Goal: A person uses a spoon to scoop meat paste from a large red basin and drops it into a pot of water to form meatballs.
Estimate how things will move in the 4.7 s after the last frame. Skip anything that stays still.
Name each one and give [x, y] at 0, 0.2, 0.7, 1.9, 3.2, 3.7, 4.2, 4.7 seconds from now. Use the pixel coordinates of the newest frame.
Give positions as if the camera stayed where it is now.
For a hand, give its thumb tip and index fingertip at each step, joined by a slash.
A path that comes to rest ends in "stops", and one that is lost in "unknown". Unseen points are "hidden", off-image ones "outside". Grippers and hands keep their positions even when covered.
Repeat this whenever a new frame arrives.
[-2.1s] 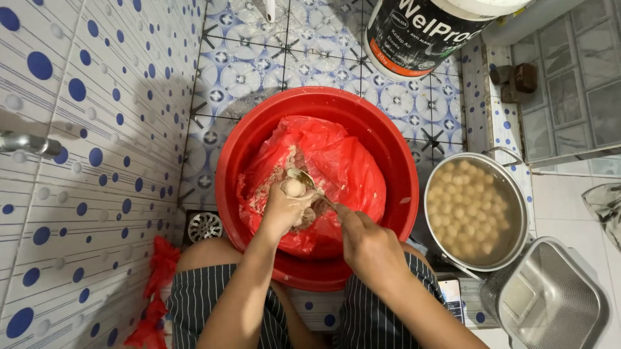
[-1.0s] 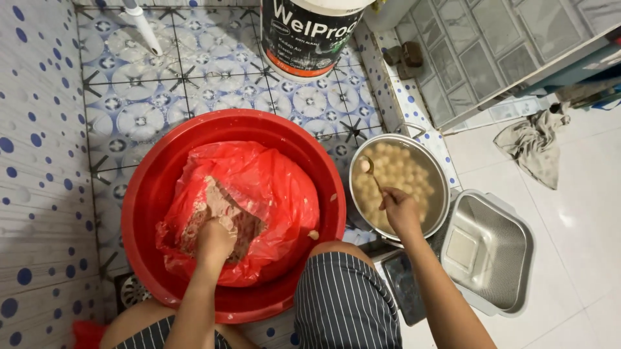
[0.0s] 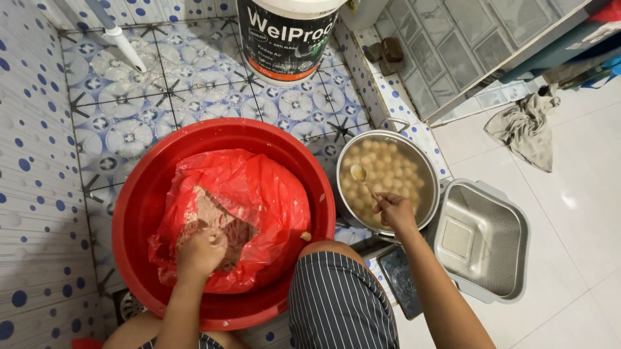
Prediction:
gold metal spoon: [365, 183] [365, 189] [368, 195] [373, 201] [280, 205] [278, 207] [232, 229] [212, 240]
handful of meat paste: [209, 238] [207, 241] [202, 248] [205, 250] [191, 249] [209, 246] [203, 244] [210, 249]
left hand: [226, 239]/[220, 236] [207, 228]/[208, 236] [212, 228]/[203, 229] [224, 234]/[213, 242] [210, 233]/[209, 242] [228, 236]/[215, 240] [229, 242]/[218, 224] [231, 239]/[225, 240]
right hand: [380, 198]/[379, 196] [380, 204]/[379, 203] [384, 214]/[381, 209] [386, 225]/[385, 217] [304, 238]/[297, 226] [302, 240]/[295, 227] [269, 259]/[257, 243] [255, 264]/[243, 248]

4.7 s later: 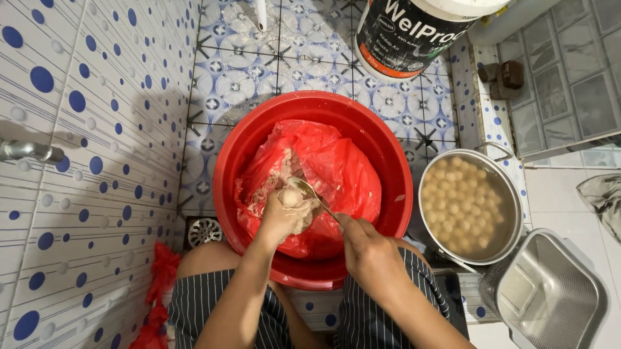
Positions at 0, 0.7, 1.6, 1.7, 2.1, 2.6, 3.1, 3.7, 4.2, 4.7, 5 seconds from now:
gold metal spoon: [315, 198] [323, 216] [493, 256] [492, 257] [491, 234] [326, 219] [325, 225] [337, 193] stops
handful of meat paste: [295, 207] [287, 199] [280, 204] [281, 203] [288, 210] [277, 212] [297, 194] [280, 198] [286, 201] [291, 206] [291, 201]
pale meatball: [290, 198] [305, 203] [486, 242] [479, 245] hidden hidden hidden hidden hidden hidden hidden
left hand: [315, 204]/[310, 203] [305, 205]/[307, 201] [296, 205]/[289, 205] [296, 205]/[290, 204] [299, 204]/[294, 198] [267, 188]/[273, 184] [322, 197]/[313, 188] [297, 184]/[279, 191] [298, 179]/[291, 184] [307, 193]/[296, 196] [296, 184]/[296, 203]
right hand: [348, 233]/[341, 215] [349, 236]/[337, 233] [499, 283]/[496, 278] [498, 285]/[495, 278] [499, 270]/[493, 260] [347, 246]/[335, 235] [339, 240]/[327, 237] [356, 221]/[348, 214] stops

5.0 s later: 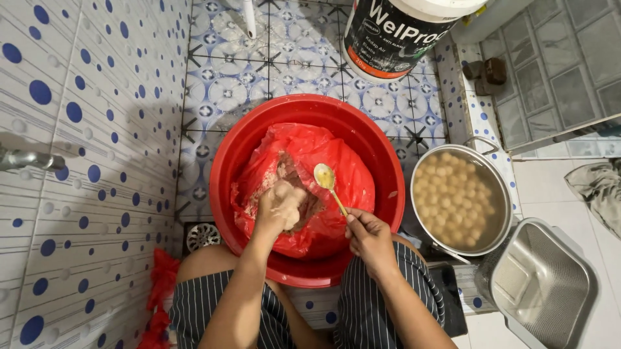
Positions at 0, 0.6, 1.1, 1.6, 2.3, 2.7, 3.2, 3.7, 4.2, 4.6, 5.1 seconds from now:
gold metal spoon: [332, 190] [332, 191] [332, 191] [332, 190] [314, 202] [305, 199] [304, 211] [381, 200] [436, 206] [435, 193] [314, 211]
pale meatball: hidden hidden hidden [282, 197] [287, 199] [284, 199] [289, 201] [369, 183] [428, 197] hidden hidden
left hand: [290, 185]/[291, 203] [300, 197]/[291, 206] [309, 196]/[303, 190] [301, 202]/[284, 208] [310, 208]/[302, 192] [307, 206]/[300, 207] [294, 213]/[293, 207] [292, 202]/[289, 204] [292, 207]/[288, 209] [291, 198]/[280, 205] [267, 178]/[280, 179]
right hand: [348, 217]/[342, 209] [349, 217]/[343, 209] [348, 216]/[342, 208] [349, 216]/[343, 207] [347, 235]/[336, 214] [341, 232]/[326, 213] [324, 235]/[313, 231] [400, 225]/[394, 220] [442, 230]/[439, 224] [446, 219]/[441, 213] [338, 239]/[327, 226]

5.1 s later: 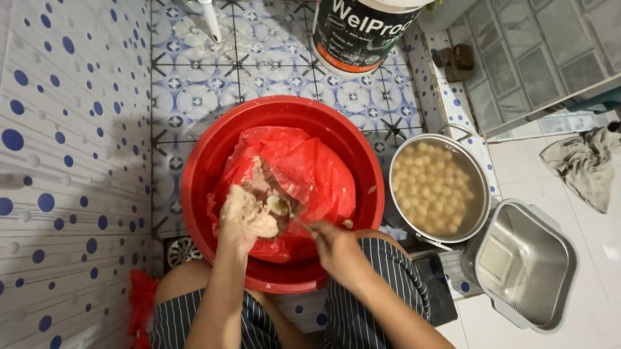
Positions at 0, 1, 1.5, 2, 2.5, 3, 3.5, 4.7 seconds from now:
gold metal spoon: [290, 215] [305, 200] [311, 190] [309, 189] [310, 188] [309, 189] [310, 188] [284, 203]
handful of meat paste: [250, 213] [249, 202] [265, 208] stops
left hand: [239, 186]/[254, 185] [267, 190]/[255, 191] [274, 194]/[267, 200] [285, 202]/[278, 197] [273, 197]/[275, 199] [281, 202]/[272, 205] [280, 197]/[277, 196] [291, 211]/[280, 203]
right hand: [316, 242]/[305, 229] [326, 225]/[318, 220] [331, 215]/[324, 208] [330, 215]/[323, 208] [330, 215]/[322, 208] [330, 214]/[322, 206] [331, 214]/[324, 206] [315, 236]/[307, 216]

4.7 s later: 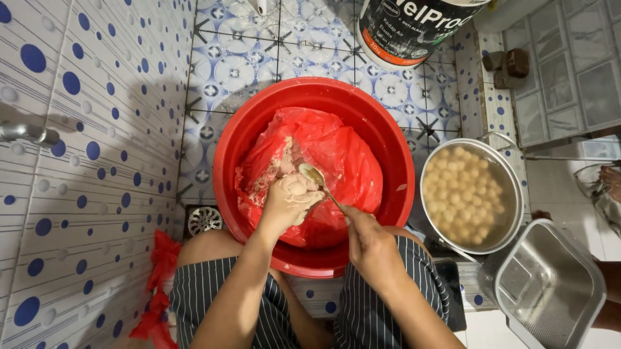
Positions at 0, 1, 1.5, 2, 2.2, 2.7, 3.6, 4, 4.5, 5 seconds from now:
gold metal spoon: [323, 188] [318, 210] [453, 212] [477, 236] [485, 233] [374, 199] [323, 210] [336, 182] [345, 175] [344, 174]
handful of meat paste: [299, 193] [289, 193] [288, 193] [285, 194] [284, 194] [285, 193] [302, 182] [272, 177] [292, 187] [298, 188]
pale meatball: [297, 187] [303, 195] [445, 193] hidden hidden hidden hidden hidden hidden hidden
left hand: [323, 197]/[313, 187] [307, 208]/[298, 192] [301, 198]/[292, 198] [298, 199]/[291, 201] [295, 197]/[289, 199] [297, 179]/[282, 186] [321, 179]/[318, 178] [285, 163]/[286, 170] [323, 189]/[308, 184] [324, 196]/[318, 187]
right hand: [350, 226]/[344, 205] [343, 230]/[335, 227] [470, 242]/[463, 233] [487, 262]/[485, 255] [494, 262]/[491, 253] [399, 229]/[389, 216] [339, 220]/[330, 216] [356, 207]/[348, 202] [363, 203]/[356, 194] [362, 204]/[355, 194]

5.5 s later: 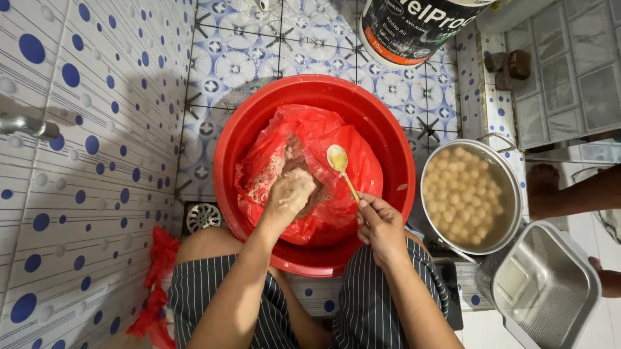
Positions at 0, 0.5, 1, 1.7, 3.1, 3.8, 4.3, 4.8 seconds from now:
gold metal spoon: [344, 174] [344, 174] [344, 173] [345, 175] [316, 203] [425, 189] [456, 207] [451, 204]
pale meatball: hidden hidden hidden [291, 183] [301, 193] [417, 170] [447, 198] [442, 195]
left hand: [310, 186]/[302, 193] [324, 193]/[315, 184] [319, 191]/[308, 191] [316, 191]/[304, 195] [304, 202]/[299, 199] [297, 194]/[292, 194] stops
right hand: [362, 203]/[355, 192] [361, 203]/[354, 193] [362, 203]/[355, 192] [361, 204]/[354, 194] [340, 233]/[328, 223] [444, 219]/[435, 209] [467, 231]/[464, 224] [461, 226]/[457, 219]

